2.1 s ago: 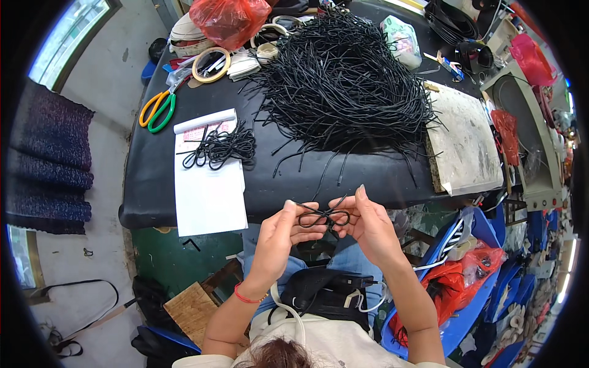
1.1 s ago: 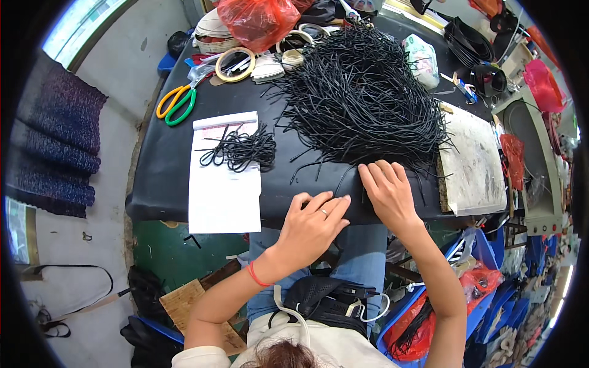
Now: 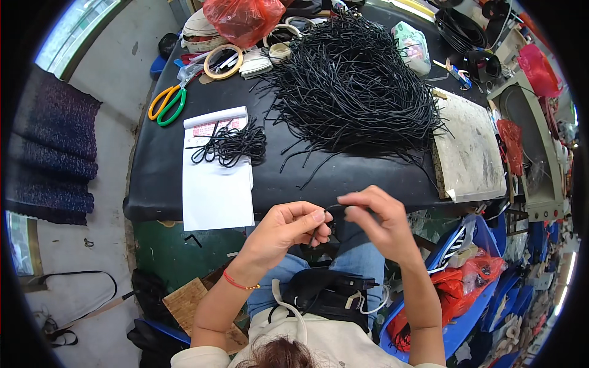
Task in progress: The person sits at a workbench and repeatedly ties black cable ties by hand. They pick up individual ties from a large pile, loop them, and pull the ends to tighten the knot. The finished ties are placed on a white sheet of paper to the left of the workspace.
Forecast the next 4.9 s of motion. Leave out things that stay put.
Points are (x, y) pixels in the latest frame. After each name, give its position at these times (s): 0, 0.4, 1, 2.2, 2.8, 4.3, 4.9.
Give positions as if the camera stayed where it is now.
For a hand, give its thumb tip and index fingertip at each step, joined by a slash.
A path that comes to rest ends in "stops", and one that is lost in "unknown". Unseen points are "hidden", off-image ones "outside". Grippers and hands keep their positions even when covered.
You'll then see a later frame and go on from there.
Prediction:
black cord tie: (333, 207) (322, 195) (312, 214) (319, 213) (328, 216) (337, 217) (338, 227)
left hand: (320, 216)/(329, 220) (324, 209)/(333, 206) (300, 194)/(309, 198) (312, 224)/(321, 219) (320, 222)/(329, 210) (328, 231)/(328, 215) (331, 240)/(330, 223)
right hand: (356, 210)/(351, 193) (346, 204)/(343, 188) (349, 214)/(349, 205) (356, 220)/(353, 211) (340, 231)/(338, 225) (336, 228)/(341, 230) (343, 220)/(340, 216)

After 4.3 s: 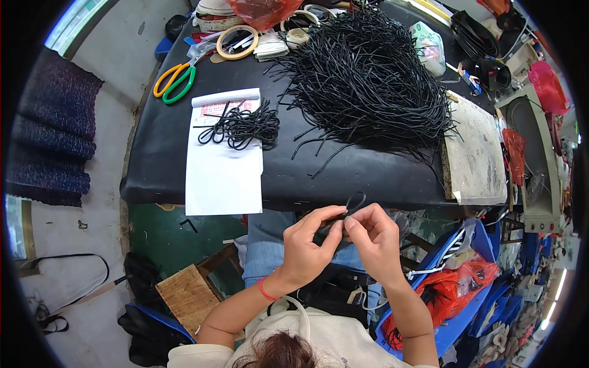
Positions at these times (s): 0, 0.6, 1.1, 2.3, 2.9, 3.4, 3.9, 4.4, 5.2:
black cord tie: (348, 210) (348, 219) (349, 232) (354, 240) (348, 233) (357, 228) (352, 198) (358, 225) (348, 219)
left hand: (338, 223)/(338, 207) (340, 233)/(340, 215) (349, 242)/(347, 235) (355, 249)/(350, 239) (347, 241)/(344, 231) (355, 239)/(351, 233) (348, 200)/(358, 193) (359, 225)/(365, 227) (355, 222)/(354, 221)
right hand: (346, 221)/(350, 223) (354, 213)/(350, 209) (354, 218)/(353, 218) (362, 206)/(365, 218) (356, 221)/(358, 233) (364, 201)/(372, 222) (376, 195)/(376, 193) (369, 193)/(361, 210) (361, 206)/(367, 218)

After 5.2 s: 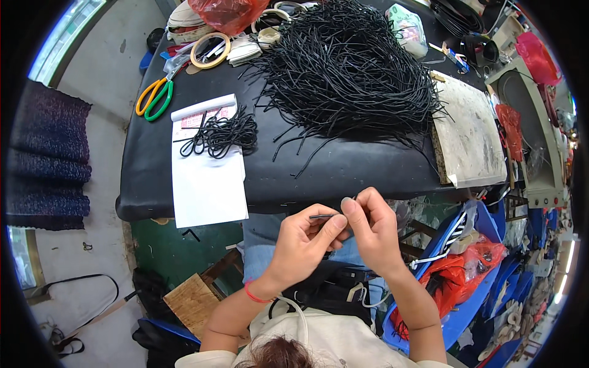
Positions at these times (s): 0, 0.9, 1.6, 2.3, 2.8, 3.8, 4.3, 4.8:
black cord tie: (335, 217) (338, 210) (333, 205) (328, 208) (323, 194) (328, 202) (332, 199) (288, 176)
left hand: (342, 220)/(342, 218) (326, 212)/(333, 210) (329, 211)/(330, 211) (324, 214)/(324, 214) (324, 198)/(331, 190) (329, 205)/(331, 201) (323, 203)/(328, 200) (278, 178)/(276, 177)
right hand: (346, 202)/(356, 213) (366, 190)/(344, 207) (346, 200)/(344, 207) (338, 201)/(333, 206) (356, 186)/(349, 183) (340, 196)/(341, 205) (343, 187)/(342, 201) (345, 166)/(351, 166)

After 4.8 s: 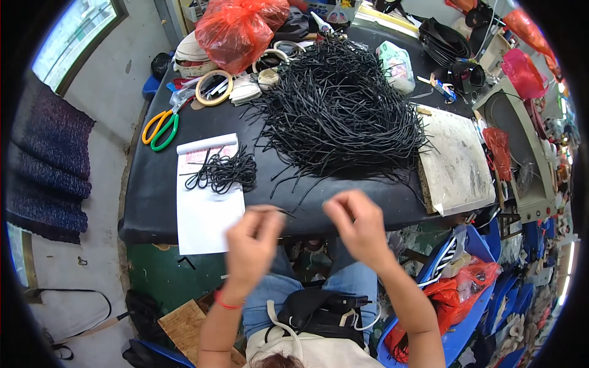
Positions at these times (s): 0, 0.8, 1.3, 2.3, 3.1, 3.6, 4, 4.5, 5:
black cord tie: hidden (323, 205) (308, 204) (316, 226) (318, 232) (317, 236) (318, 233) (321, 248) (329, 244)
left hand: (272, 215)/(271, 214) (306, 222)/(312, 216) (305, 211)/(315, 206) (310, 233)/(318, 233) (311, 238)/(315, 227) (309, 241)/(313, 229) (315, 244)/(309, 225) (324, 254)/(322, 241) (322, 254)/(321, 247)
right hand: (333, 203)/(339, 202) (349, 200)/(347, 188) (327, 218)/(322, 207) (336, 235)/(330, 223) (326, 257)/(313, 250) (322, 247)/(325, 245) (318, 237)/(328, 235) (327, 230)/(325, 231) (353, 219)/(341, 239)

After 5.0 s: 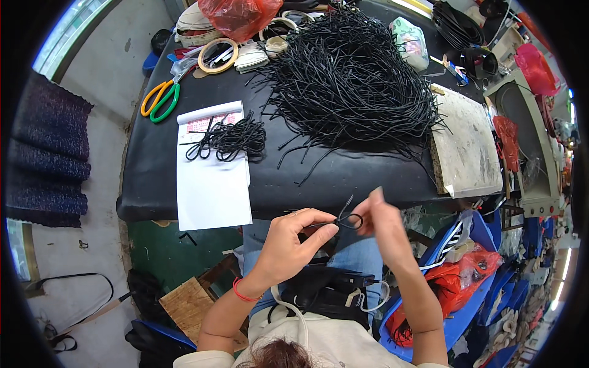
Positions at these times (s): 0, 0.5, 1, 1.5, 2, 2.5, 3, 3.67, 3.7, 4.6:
black cord tie: (341, 219) (339, 229) (345, 222) (336, 207) (332, 211) (329, 211) hidden hidden hidden hidden
black cord tie: hidden hidden hidden hidden hidden hidden (333, 152) (320, 184) (314, 182) (335, 202)
left hand: (335, 230)/(333, 221) (341, 237)/(339, 235) (345, 233)/(347, 227) (331, 216)/(336, 215) (328, 211)/(330, 220) (308, 198)/(316, 211) (303, 172)/(298, 148) (322, 206)/(331, 204) (322, 202)/(331, 199) (331, 209)/(341, 207)
right hand: (368, 193)/(354, 215) (343, 206)/(354, 229) (351, 201)/(360, 221) (368, 187)/(353, 202) (338, 221)/(340, 214) (358, 196)/(331, 208) (362, 162)/(360, 152) (355, 189)/(356, 174) (349, 192)/(349, 176) (342, 207)/(347, 201)

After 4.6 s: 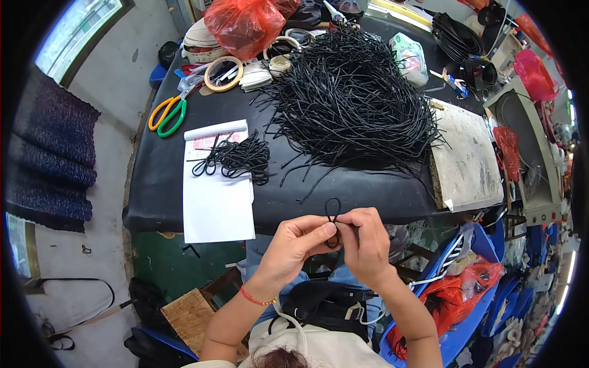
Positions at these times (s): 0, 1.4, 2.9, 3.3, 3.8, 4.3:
black cord tie: (333, 219) (332, 225) (335, 243) (338, 232) (326, 217) (335, 232)
left hand: (329, 226)/(339, 224) (323, 231)/(327, 216) (337, 249)/(337, 249) (335, 252)/(330, 225) (329, 223)/(336, 220) (333, 236)/(341, 239)
right hand: (340, 224)/(344, 218) (338, 233)/(340, 231) (340, 222)/(347, 242) (349, 205)/(349, 232) (337, 211)/(329, 208) (340, 202)/(334, 223)

